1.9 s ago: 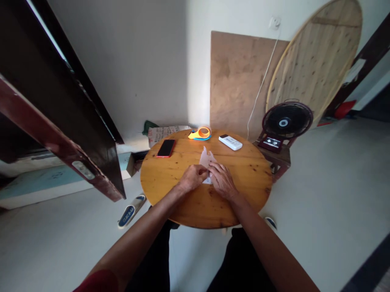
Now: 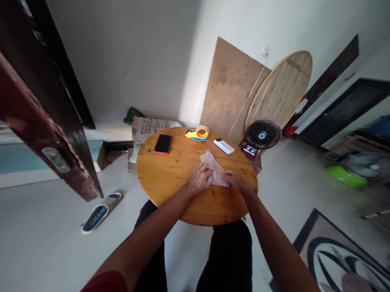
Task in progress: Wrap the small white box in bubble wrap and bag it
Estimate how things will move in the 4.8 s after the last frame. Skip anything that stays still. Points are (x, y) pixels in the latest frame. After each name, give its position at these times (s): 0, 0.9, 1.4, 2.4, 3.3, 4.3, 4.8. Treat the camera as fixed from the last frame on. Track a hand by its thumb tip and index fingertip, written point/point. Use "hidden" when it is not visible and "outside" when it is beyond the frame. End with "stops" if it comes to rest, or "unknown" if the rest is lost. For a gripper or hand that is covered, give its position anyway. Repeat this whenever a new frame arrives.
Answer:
left hand: (212, 176)/(214, 173) (211, 176)/(212, 175) (211, 176)/(212, 176) (211, 177)/(213, 165) (210, 173)/(206, 165) (210, 175)/(209, 168) (210, 175)/(212, 167)
right hand: (222, 177)/(224, 180) (220, 176)/(223, 179) (219, 176)/(222, 179) (215, 174)/(210, 165) (215, 177)/(210, 162) (212, 162)/(211, 165) (209, 165)/(206, 166)

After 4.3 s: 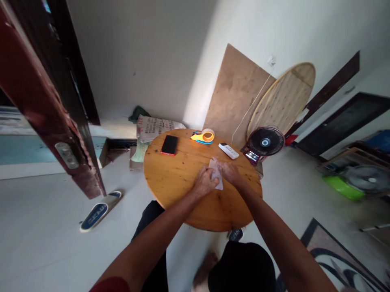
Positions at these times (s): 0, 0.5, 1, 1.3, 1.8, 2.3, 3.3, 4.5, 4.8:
bubble wrap around small white box: (216, 174) (217, 177) (216, 172) (215, 172) (216, 172) (217, 168) (217, 180) (214, 183) (215, 184)
left hand: (217, 180)/(216, 173) (216, 180)/(218, 171) (216, 179)/(219, 174) (216, 179)/(219, 174) (216, 180)/(220, 175) (216, 179)/(219, 175) (214, 179)/(216, 174) (213, 182)/(216, 178) (216, 184)/(214, 181)
right hand: (218, 166)/(217, 169) (215, 169)/(212, 170) (223, 168)/(224, 171) (217, 163)/(218, 166) (214, 165)/(216, 166) (219, 163)/(219, 161) (224, 179)/(221, 175) (221, 190)/(216, 185) (220, 192)/(215, 184)

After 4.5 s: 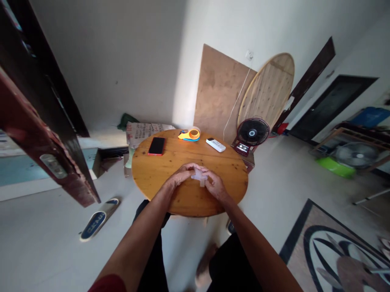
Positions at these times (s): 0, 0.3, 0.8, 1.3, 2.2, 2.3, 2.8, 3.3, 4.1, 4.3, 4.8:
right hand: (205, 180)/(200, 176) (205, 181)/(199, 175) (205, 180)/(199, 175) (206, 179)/(200, 175) (207, 174)/(204, 170) (206, 177)/(204, 170) (208, 175)/(206, 171) (210, 168)/(206, 170) (205, 169)/(204, 170) stops

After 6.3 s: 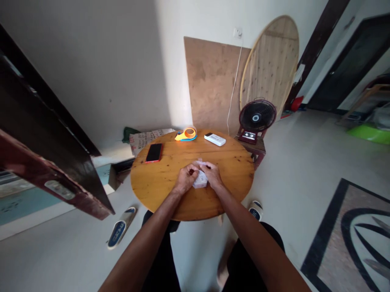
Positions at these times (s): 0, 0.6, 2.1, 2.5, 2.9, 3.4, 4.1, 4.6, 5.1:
bubble wrap around small white box: (200, 177) (201, 177) (199, 178) (198, 187) (197, 215) (196, 246) (188, 257) (181, 258) (179, 248)
left hand: (199, 172)/(198, 173) (196, 172)/(197, 173) (198, 190)/(192, 167) (199, 192)/(198, 181) (196, 218)/(196, 207) (195, 250)/(196, 232) (186, 257)/(190, 237) (176, 256)/(183, 237) (175, 257)/(177, 232)
right hand: (200, 165)/(199, 166) (200, 170)/(198, 171) (202, 187)/(199, 175) (201, 191)/(199, 182) (200, 213)/(197, 204) (200, 244)/(196, 233) (198, 259)/(184, 249) (190, 285)/(173, 273) (190, 272)/(170, 275)

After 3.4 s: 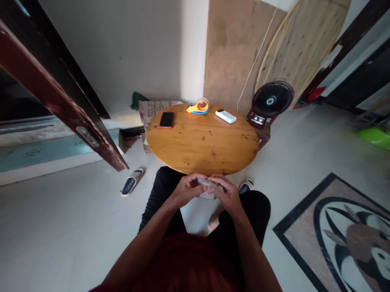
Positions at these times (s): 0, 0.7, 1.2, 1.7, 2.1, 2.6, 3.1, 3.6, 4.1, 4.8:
bubble wrap around small white box: (207, 189) (202, 192) (199, 190) (197, 185) (200, 187) (205, 182) (210, 180) (214, 143) (209, 142) (209, 142)
left hand: (208, 189)/(207, 180) (203, 189)/(204, 181) (197, 186)/(200, 178) (197, 186)/(196, 175) (200, 191)/(197, 168) (200, 184)/(200, 167) (210, 185)/(205, 161) (219, 141)/(211, 132) (197, 134)/(192, 133) (202, 140)/(199, 139)
right hand: (211, 187)/(208, 180) (210, 193)/(202, 184) (206, 204)/(197, 193) (205, 199)/(193, 196) (204, 199)/(212, 169) (206, 192)/(213, 167) (224, 197)/(231, 169) (260, 191)/(259, 187) (258, 195)/(257, 190) (255, 196)/(252, 192)

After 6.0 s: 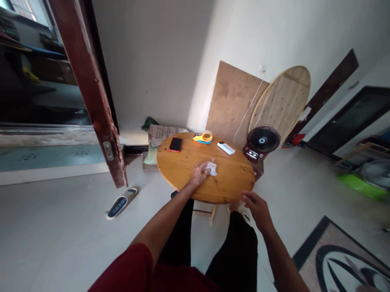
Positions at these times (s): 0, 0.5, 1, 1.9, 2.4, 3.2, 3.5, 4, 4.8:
right hand: (243, 196)/(241, 194) (217, 159)/(216, 160) (213, 158)/(212, 159) (213, 165)/(210, 166) (213, 168)/(209, 166) (221, 166)/(216, 164) (213, 168)/(209, 165) (221, 172)/(216, 169) (216, 168)/(212, 164)

